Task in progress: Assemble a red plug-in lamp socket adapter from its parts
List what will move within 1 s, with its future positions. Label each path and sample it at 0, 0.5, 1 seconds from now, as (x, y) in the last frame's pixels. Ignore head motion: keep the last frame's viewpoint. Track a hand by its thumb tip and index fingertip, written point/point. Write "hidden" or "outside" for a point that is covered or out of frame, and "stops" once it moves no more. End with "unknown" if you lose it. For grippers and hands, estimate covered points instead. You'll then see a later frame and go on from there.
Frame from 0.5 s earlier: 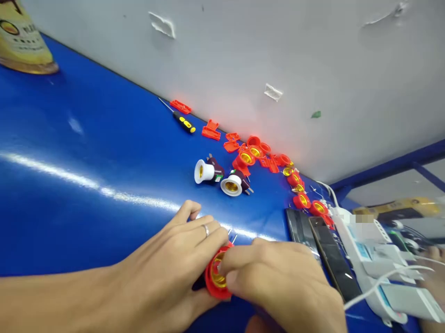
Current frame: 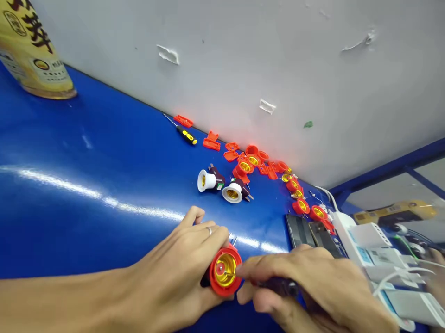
red lamp socket adapter: (225, 270) (226, 271) (225, 226)
dark-handled screwdriver: (277, 285) (271, 238) (269, 223)
left hand: (226, 272)/(214, 273) (219, 282)/(215, 271) (215, 234)/(228, 216)

